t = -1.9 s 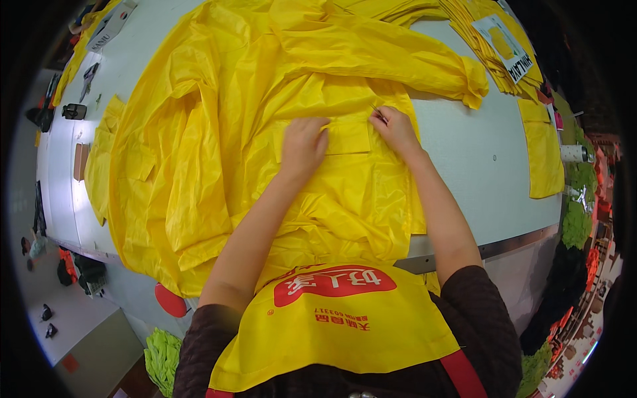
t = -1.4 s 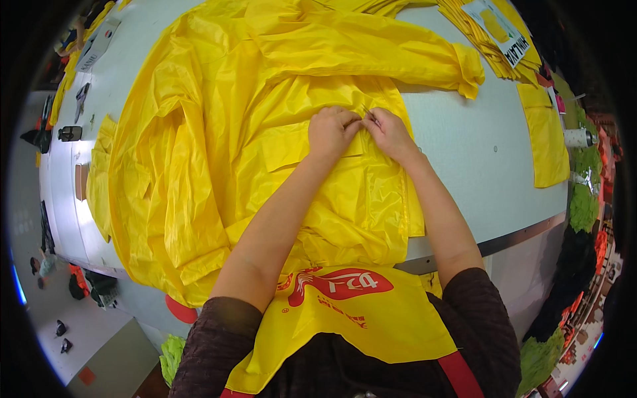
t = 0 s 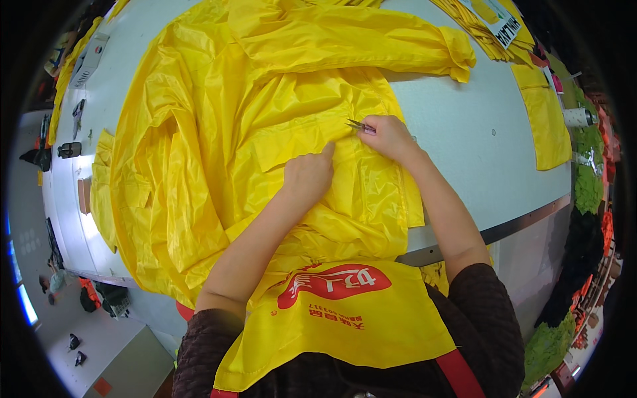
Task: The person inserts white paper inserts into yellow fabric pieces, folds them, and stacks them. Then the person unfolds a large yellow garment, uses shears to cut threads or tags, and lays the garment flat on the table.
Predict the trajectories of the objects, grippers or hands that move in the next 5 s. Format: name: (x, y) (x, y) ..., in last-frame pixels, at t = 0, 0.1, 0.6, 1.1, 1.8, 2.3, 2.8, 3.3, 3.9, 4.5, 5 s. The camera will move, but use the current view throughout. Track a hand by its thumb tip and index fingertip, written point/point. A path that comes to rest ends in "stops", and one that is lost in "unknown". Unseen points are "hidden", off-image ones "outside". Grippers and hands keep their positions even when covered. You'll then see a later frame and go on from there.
large yellow jacket: (259, 142) (258, 143) (257, 146) (251, 145) (253, 147) (245, 156) (235, 177) (244, 197) (250, 217) (243, 201) (255, 181)
pink-handled thread snips: (363, 126) (365, 125) (372, 124) (366, 122) (372, 115) (422, 141) (450, 155) (406, 199) (378, 258) (393, 175) (449, 149)
left hand: (328, 167)/(327, 150) (325, 163)/(324, 142) (318, 114)/(314, 103) (345, 129)/(343, 123) (336, 121)/(335, 124) (291, 175)/(278, 154) (380, 221)/(364, 196) (344, 199)/(354, 205) (352, 253)/(354, 234) (325, 233)/(337, 210) (383, 288)/(392, 267)
right hand: (359, 133)/(372, 132) (361, 131)/(372, 132) (365, 130)/(373, 131) (356, 128)/(365, 129) (372, 122)/(381, 125) (405, 147)/(416, 148) (429, 162)/(418, 148) (391, 207)/(375, 204) (363, 263)/(352, 249) (375, 177)/(374, 160) (435, 141)/(432, 143)

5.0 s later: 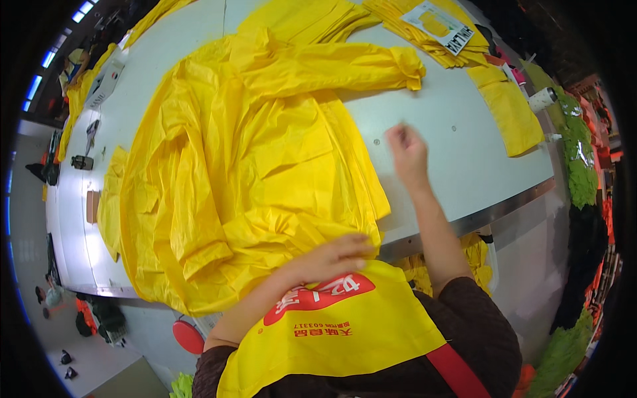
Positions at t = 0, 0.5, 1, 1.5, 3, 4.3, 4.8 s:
large yellow jacket: (249, 171) (245, 162) (229, 198) (214, 220) (227, 214) (227, 207) (217, 212)
pink-handled thread snips: (404, 137) (430, 81) (368, 227) (327, 206) (330, 187) (322, 225) (296, 228)
left hand: (361, 266)/(369, 248) (323, 226)/(329, 219) (347, 226)/(343, 208) (254, 230)/(270, 227) (276, 206)/(288, 207) (290, 226)/(275, 207) (286, 238)/(279, 238)
right hand: (390, 132)/(390, 136) (419, 79)/(422, 82) (358, 220)/(363, 225) (325, 204)/(327, 197) (326, 197)/(327, 179) (316, 217)/(314, 203) (294, 221)/(299, 209)

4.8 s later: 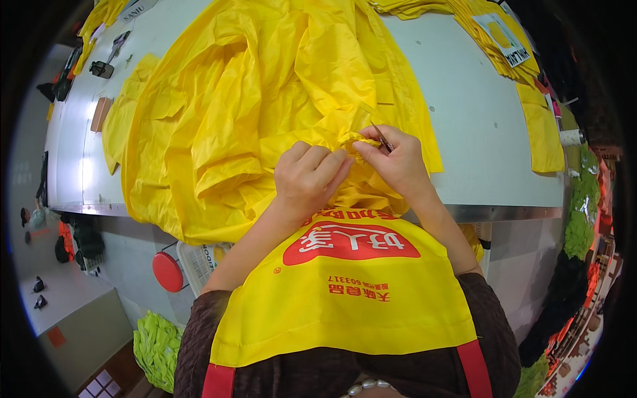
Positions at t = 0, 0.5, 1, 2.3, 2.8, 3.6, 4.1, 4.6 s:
large yellow jacket: (274, 114) (271, 114) (269, 112) (283, 114) (298, 89) (269, 99) (271, 124) (208, 181)
pink-handled thread snips: (383, 140) (373, 131) (369, 133) hidden (507, 144) stops
left hand: (345, 161)/(342, 156) (327, 149)/(324, 146) (326, 158)/(323, 153) (326, 174)/(322, 165) (347, 172)/(347, 135) (366, 163)/(358, 162) (250, 284)/(250, 281) (264, 188)/(241, 157)
right hand: (358, 145)/(364, 136) (350, 142)/(357, 146) (353, 140)/(353, 139) (438, 161)/(428, 161) (457, 126)/(460, 115) (392, 98)/(398, 94) (393, 105)/(413, 85) (256, 314)/(250, 304)

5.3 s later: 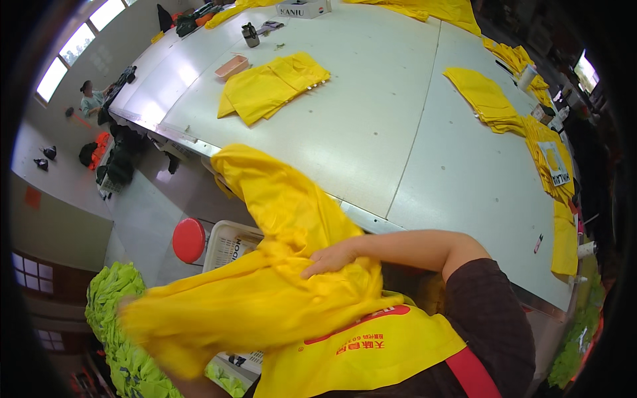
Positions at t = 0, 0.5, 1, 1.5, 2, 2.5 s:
large yellow jacket: (274, 274) (385, 261) (434, 101) (425, 153) (419, 156) (433, 149)
left hand: (169, 301)/(158, 291) (74, 181)/(67, 173) outside (376, 187)/(353, 162) (359, 168)/(338, 144) (349, 159)/(331, 138)
right hand: (305, 279)/(310, 279) (501, 174)/(475, 159) (499, 26)/(504, 20) (477, 216)/(463, 212) (460, 204)/(450, 205) (549, 191)/(547, 196)

